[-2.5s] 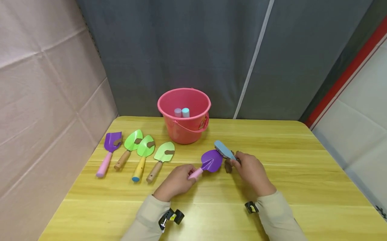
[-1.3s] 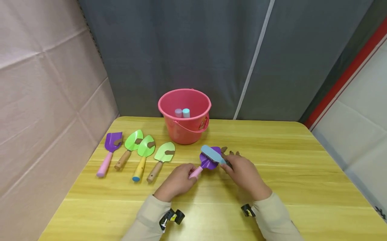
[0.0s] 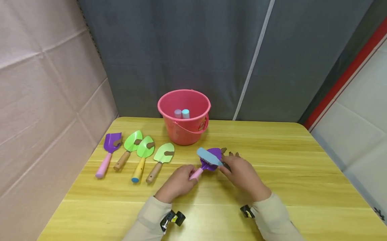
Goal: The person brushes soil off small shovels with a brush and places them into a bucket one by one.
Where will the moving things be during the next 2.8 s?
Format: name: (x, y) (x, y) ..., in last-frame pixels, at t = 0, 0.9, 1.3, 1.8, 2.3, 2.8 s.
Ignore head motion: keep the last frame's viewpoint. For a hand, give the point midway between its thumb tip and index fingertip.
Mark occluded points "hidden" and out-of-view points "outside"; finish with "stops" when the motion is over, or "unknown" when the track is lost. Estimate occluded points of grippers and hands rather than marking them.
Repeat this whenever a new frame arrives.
purple pointed shovel with pink handle: (205, 166) (205, 166) (205, 164) (205, 164) (205, 163) (201, 159)
blue brush: (211, 159) (209, 160) (222, 151) (207, 161) (228, 151) (233, 150)
left hand: (197, 179) (197, 179) (198, 177) (198, 177) (196, 177) (193, 168)
right hand: (221, 169) (220, 170) (230, 163) (217, 170) (235, 163) (241, 161)

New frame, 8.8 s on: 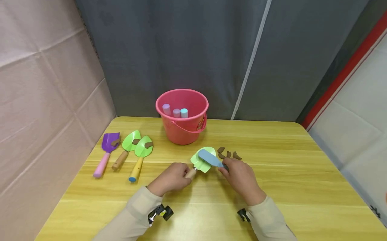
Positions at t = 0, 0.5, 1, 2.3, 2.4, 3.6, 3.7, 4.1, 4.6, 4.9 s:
blue brush: (212, 159) (213, 159) (225, 150) (208, 156) (206, 159) (208, 158) (213, 155) (206, 159) (218, 151) (204, 162)
right hand: (222, 171) (222, 170) (233, 163) (219, 165) (218, 167) (217, 168) (222, 166) (218, 168) (225, 164) (216, 170)

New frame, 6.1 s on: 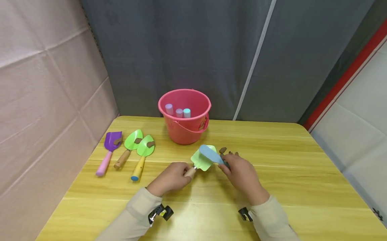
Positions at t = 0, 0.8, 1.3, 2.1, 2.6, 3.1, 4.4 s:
blue brush: (213, 155) (229, 147) (230, 148) (223, 150) (204, 161) (209, 159) (221, 153)
left hand: (189, 178) (190, 174) (190, 167) (191, 173) (193, 178) stops
right hand: (222, 166) (236, 158) (237, 159) (230, 161) (214, 171) (219, 170) (228, 164)

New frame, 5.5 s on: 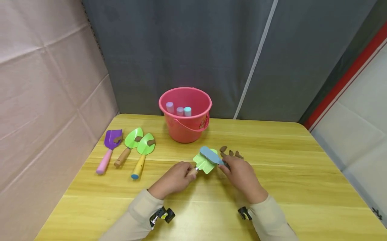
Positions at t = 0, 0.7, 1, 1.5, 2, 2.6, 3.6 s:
blue brush: (213, 157) (212, 155) (221, 151) (216, 152) (213, 156) (213, 154) (216, 154)
pale green shovel with wooden handle: (201, 165) (202, 165) (203, 165) (204, 161) (207, 159) (208, 160) (210, 161)
left hand: (193, 177) (195, 177) (197, 177) (199, 173) (202, 171) (204, 171) (205, 172)

